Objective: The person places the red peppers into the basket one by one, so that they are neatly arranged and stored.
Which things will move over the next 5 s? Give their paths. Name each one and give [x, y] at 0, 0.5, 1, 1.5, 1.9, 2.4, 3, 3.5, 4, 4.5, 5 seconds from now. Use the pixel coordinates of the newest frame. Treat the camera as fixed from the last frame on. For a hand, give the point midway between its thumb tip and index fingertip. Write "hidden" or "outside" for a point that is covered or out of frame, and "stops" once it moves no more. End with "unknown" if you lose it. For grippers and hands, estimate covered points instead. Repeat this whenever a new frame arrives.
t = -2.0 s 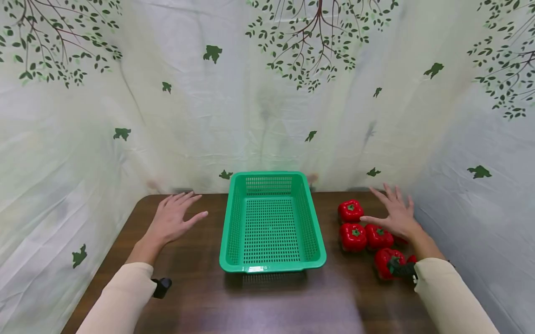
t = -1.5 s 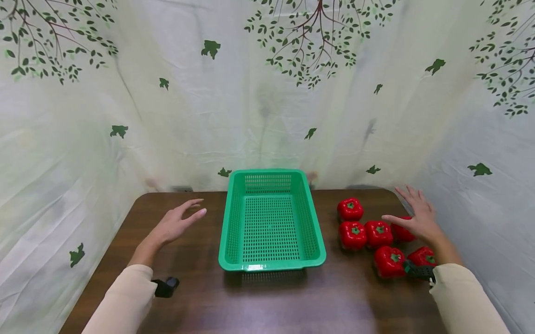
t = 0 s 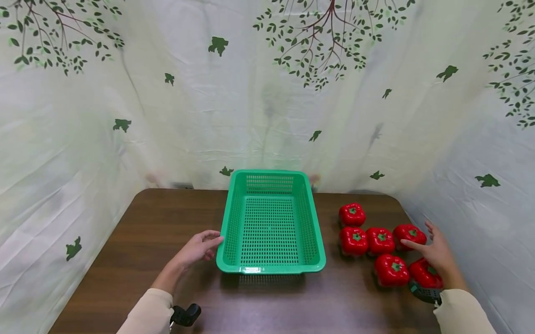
red bell pepper: [409, 237] [408, 236] [408, 236] [407, 234] [407, 234] [408, 227] [402, 215] [387, 206] [360, 201] [332, 193] [311, 190]
right hand: [408, 231] [405, 234] [403, 236] [401, 233] [401, 234] [402, 226] [397, 212] [383, 204] [358, 199] [331, 191] [311, 187]

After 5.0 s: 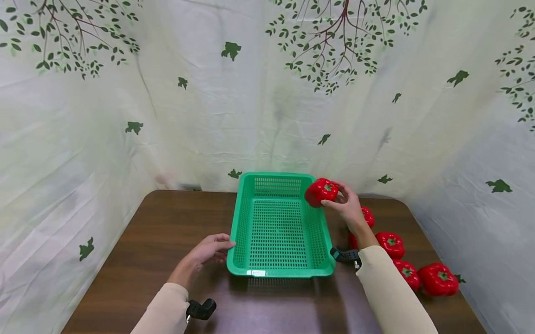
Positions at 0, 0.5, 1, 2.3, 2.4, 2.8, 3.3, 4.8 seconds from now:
red bell pepper: [321, 193] [305, 188] [287, 189] [258, 195] stops
right hand: [320, 190] [304, 185] [283, 185] [255, 194] [255, 193] [254, 193] [258, 194] [314, 206]

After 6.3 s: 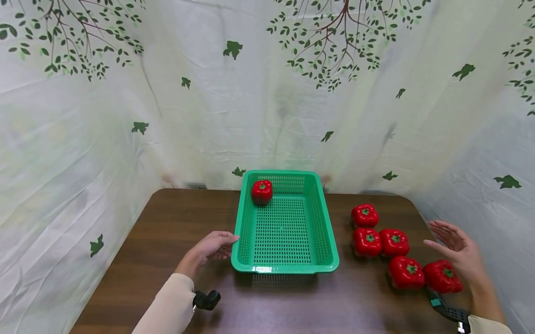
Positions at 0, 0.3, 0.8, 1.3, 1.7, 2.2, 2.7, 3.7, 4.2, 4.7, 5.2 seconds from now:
red bell pepper: [442, 276] [442, 276] [442, 276] [442, 276] [442, 276] [444, 275] [446, 274] [449, 249] [439, 232] [421, 219] [401, 210]
right hand: [422, 232] [436, 238] [452, 249] [447, 260] [441, 261] [435, 265] [440, 265] [448, 243] [439, 228] [420, 214] [398, 206]

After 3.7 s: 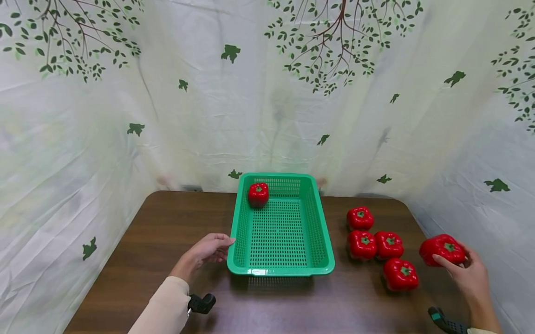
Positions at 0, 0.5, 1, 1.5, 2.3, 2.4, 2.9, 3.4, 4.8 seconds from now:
red bell pepper: [441, 250] [432, 234] [414, 221] [395, 212] [363, 203] [358, 203] [344, 201] [330, 199] [299, 204]
right hand: [440, 245] [432, 230] [413, 216] [393, 208] [361, 200] [358, 199] [341, 198] [327, 196] [295, 198]

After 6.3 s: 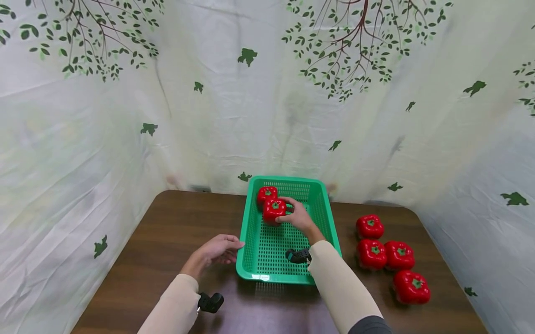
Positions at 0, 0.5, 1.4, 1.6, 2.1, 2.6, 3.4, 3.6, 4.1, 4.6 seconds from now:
right hand: [269, 207] [263, 213] [261, 213] [262, 212] [271, 209] [284, 208] [315, 213] [327, 214] [350, 221] [378, 227]

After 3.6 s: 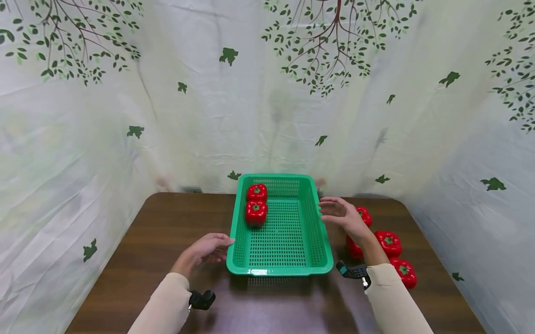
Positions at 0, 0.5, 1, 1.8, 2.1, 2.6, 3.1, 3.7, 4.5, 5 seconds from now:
red bell pepper: [402, 274] [402, 274] [402, 274] [402, 274] [402, 274] [402, 274] [400, 273] [400, 271] [394, 260] [385, 250]
right hand: [313, 208] [336, 214] [363, 218] [390, 239] [393, 249] [392, 261] [390, 268] [391, 264] [388, 251] [379, 243]

